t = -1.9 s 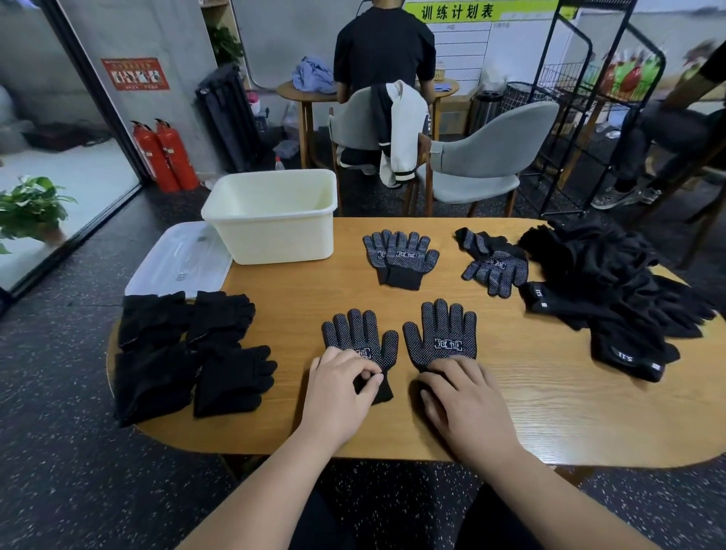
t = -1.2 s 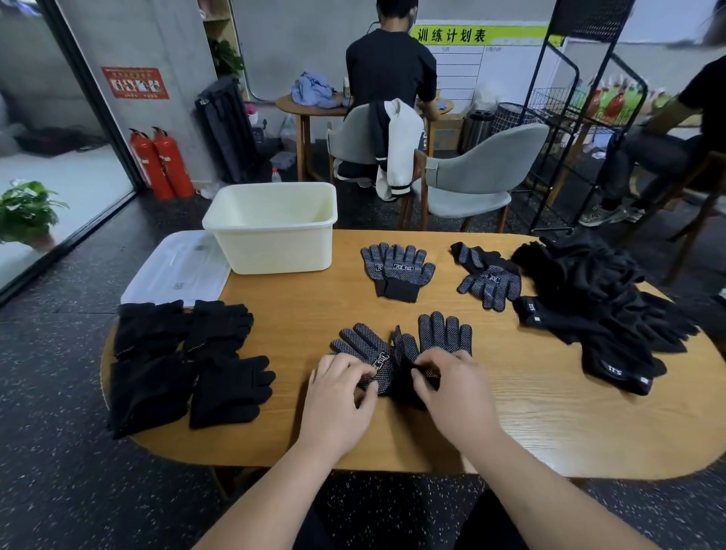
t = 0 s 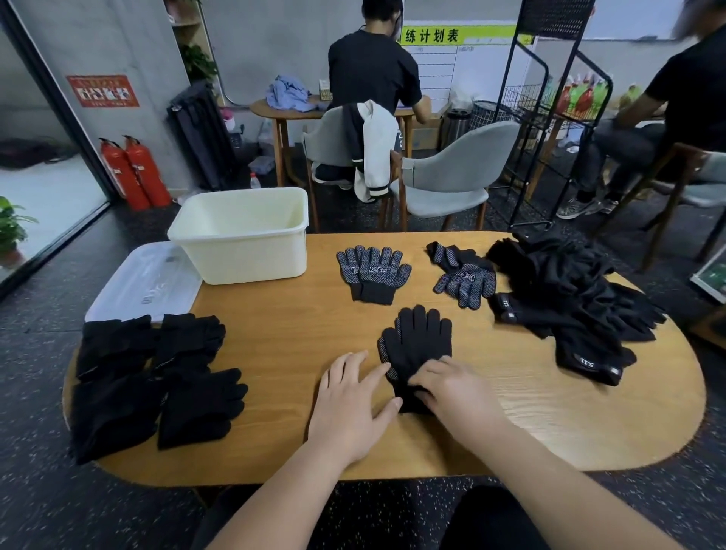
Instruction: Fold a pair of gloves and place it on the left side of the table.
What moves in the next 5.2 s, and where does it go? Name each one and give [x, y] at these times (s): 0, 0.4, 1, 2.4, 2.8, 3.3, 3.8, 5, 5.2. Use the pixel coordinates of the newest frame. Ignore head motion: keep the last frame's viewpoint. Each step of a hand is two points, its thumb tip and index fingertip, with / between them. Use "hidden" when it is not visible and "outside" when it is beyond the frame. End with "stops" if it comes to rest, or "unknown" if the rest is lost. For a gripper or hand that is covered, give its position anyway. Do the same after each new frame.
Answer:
black dotted knit glove: [417, 349] [413, 350] [415, 355] [415, 359] [416, 358] [409, 355] [397, 353] [403, 390] [403, 382]
black dotted knit glove: [398, 372] [398, 372] hidden hidden hidden hidden hidden [387, 394] [390, 387]
left hand: [397, 394]/[387, 360] [402, 398]/[382, 359] [402, 404]/[383, 359] [393, 393]/[383, 359] [397, 396]/[383, 359] [392, 386]/[388, 355] [396, 388]/[381, 359] [388, 395]/[382, 372] [394, 397]/[387, 375]
right hand: [419, 403]/[410, 388] [427, 373]/[419, 362] [427, 413]/[415, 401] [410, 406]/[413, 393] [411, 398]/[413, 396] [413, 379]/[410, 372] [389, 343]/[398, 318] [417, 387]/[416, 371] [415, 396]/[413, 370]

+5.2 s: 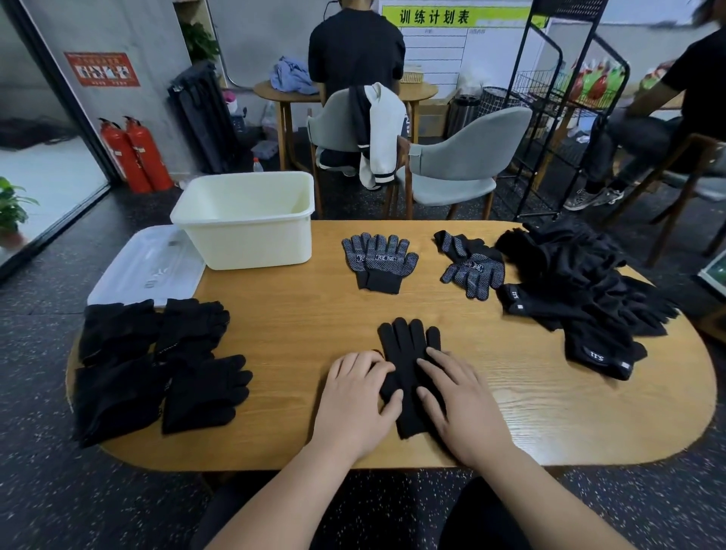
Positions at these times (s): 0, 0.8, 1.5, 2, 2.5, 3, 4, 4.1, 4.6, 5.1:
black dotted knit glove: [410, 372] [411, 357] [413, 360] [411, 374] [413, 370] [414, 360] [383, 396] [369, 397] [329, 404] [265, 374]
black dotted knit glove: [411, 380] [411, 365] [411, 374] [411, 379] [412, 376] [414, 366] [383, 399] [370, 400] [332, 407] [273, 378]
left hand: [400, 386]/[393, 364] [395, 384]/[398, 372] [393, 394]/[399, 378] [393, 379]/[386, 347] [392, 379]/[396, 366] [417, 405]/[412, 357] [349, 385]/[344, 370] [337, 384]/[331, 375] [314, 385]/[298, 372] [262, 349]/[251, 329]
right hand: [421, 386]/[420, 360] [417, 400]/[419, 391] [427, 388]/[425, 378] [429, 391]/[433, 389] [431, 381]/[441, 359] [423, 378]/[425, 349] [399, 398]/[405, 396] [385, 399]/[392, 396] [332, 407]/[347, 403] [283, 374]/[281, 364]

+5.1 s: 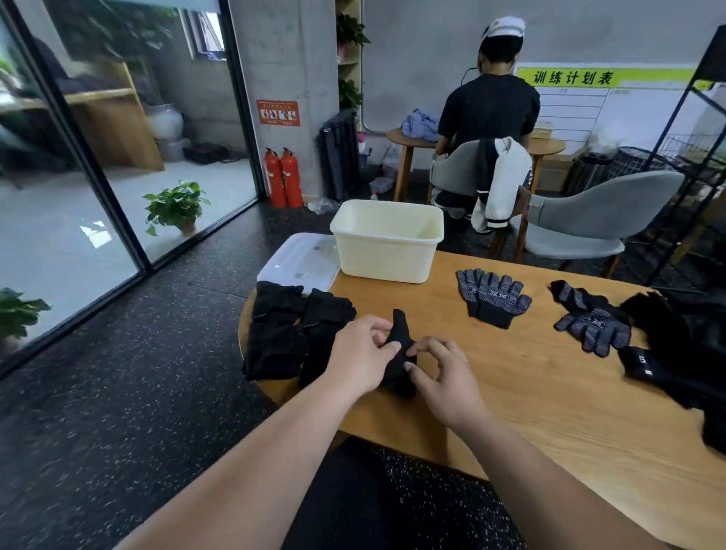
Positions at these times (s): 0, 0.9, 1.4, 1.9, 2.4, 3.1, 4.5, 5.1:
black dotted knit glove: [399, 357] [269, 341] [284, 344] stops
black dotted knit glove: [399, 365] [270, 348] hidden hidden hidden hidden hidden hidden
black dotted knit glove: [597, 329] [597, 329] [597, 329] [597, 329] [597, 329] [597, 329] [544, 347] [564, 362]
left hand: [396, 339]/[389, 322] [255, 335]/[243, 319] [263, 339]/[261, 323] [295, 326]/[290, 305] [418, 341]/[413, 313] [510, 385]/[505, 357] [514, 378]/[502, 353] [512, 380]/[503, 360]
right hand: [407, 364]/[408, 355] [278, 361]/[284, 335] [280, 369]/[285, 334] [317, 346]/[323, 313] [432, 353]/[438, 322] [533, 387]/[544, 364] [560, 364]/[561, 353] [550, 393]/[547, 373]

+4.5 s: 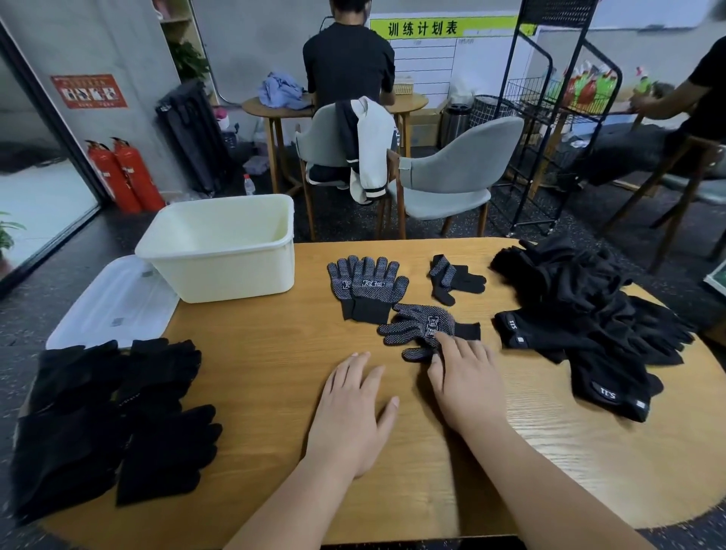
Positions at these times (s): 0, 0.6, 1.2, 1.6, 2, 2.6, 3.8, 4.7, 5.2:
black dotted knit glove: [429, 328] [446, 346] [437, 340] [437, 340] [437, 340] [429, 388] [416, 391] stops
black dotted knit glove: [375, 290] [375, 290] [377, 289] [378, 283] [377, 324] [335, 387] [327, 394] [327, 394] [320, 400]
left hand: [394, 393]/[381, 361] [392, 396]/[382, 369] [381, 327]/[381, 305] [373, 302]/[376, 302] [378, 361]/[378, 356] [351, 436]/[348, 425] [362, 388]/[340, 345] [351, 457]/[349, 441] [335, 442]/[335, 439]
right hand: [439, 357]/[440, 341] [434, 395]/[429, 369] [423, 390]/[421, 375] [422, 389]/[421, 375] [424, 389]/[424, 377] [420, 434]/[422, 426] [386, 381]/[402, 340] [417, 458]/[414, 439] [357, 461]/[361, 439]

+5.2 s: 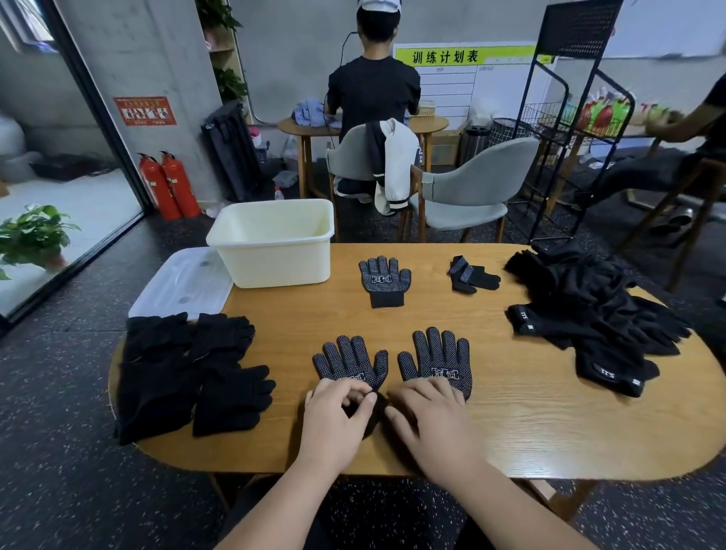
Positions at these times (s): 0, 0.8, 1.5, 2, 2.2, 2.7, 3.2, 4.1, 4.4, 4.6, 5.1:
black dotted knit glove: [438, 365] [438, 365] [438, 365] [438, 365] [438, 365] [438, 365] [438, 365] [438, 365] [438, 365] [438, 365] [425, 381]
black dotted knit glove: [354, 370] [445, 358] [444, 359] [440, 367] [440, 368] [438, 361] [424, 367] stops
left hand: [371, 396]/[371, 392] [407, 394]/[401, 369] [426, 410]/[408, 368] [427, 411]/[406, 368] [427, 411]/[405, 367] [425, 404]/[406, 368] [430, 410]/[405, 368] [398, 382]/[395, 360] [419, 400]/[405, 371] [415, 399]/[402, 368] [416, 409]/[417, 393]
right hand: [390, 408]/[391, 396] [458, 315]/[450, 302] [455, 403]/[443, 388] [451, 429]/[439, 412] [451, 438]/[438, 418] [441, 402]/[429, 385] [426, 358]/[432, 332] [395, 368]/[408, 334] [439, 382]/[437, 363] [445, 399]/[447, 372] [439, 425]/[441, 410]

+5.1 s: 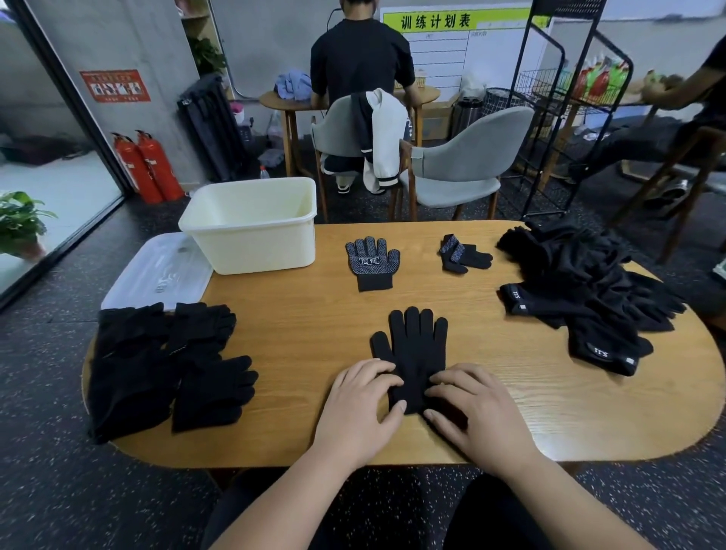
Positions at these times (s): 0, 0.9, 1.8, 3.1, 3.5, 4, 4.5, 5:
black dotted knit glove: [414, 365] [419, 368] [421, 380] [394, 385] [363, 400] [353, 409] [298, 366] [214, 332]
black dotted knit glove: [414, 357] [419, 359] [420, 373] [395, 376] [365, 391] [355, 397] [307, 353] [225, 325]
left hand: [403, 397]/[405, 379] [400, 404]/[409, 384] [407, 371]/[398, 348] [387, 393]/[390, 370] [326, 376]/[320, 368] [343, 378]/[327, 364] [297, 339]/[294, 324] [203, 311]/[199, 301]
right hand: [427, 411]/[430, 396] [439, 396]/[440, 386] [440, 373]/[446, 377] [412, 379]/[409, 360] [382, 387]/[387, 386] [367, 400]/[380, 389] [318, 354]/[323, 347] [245, 313]/[245, 309]

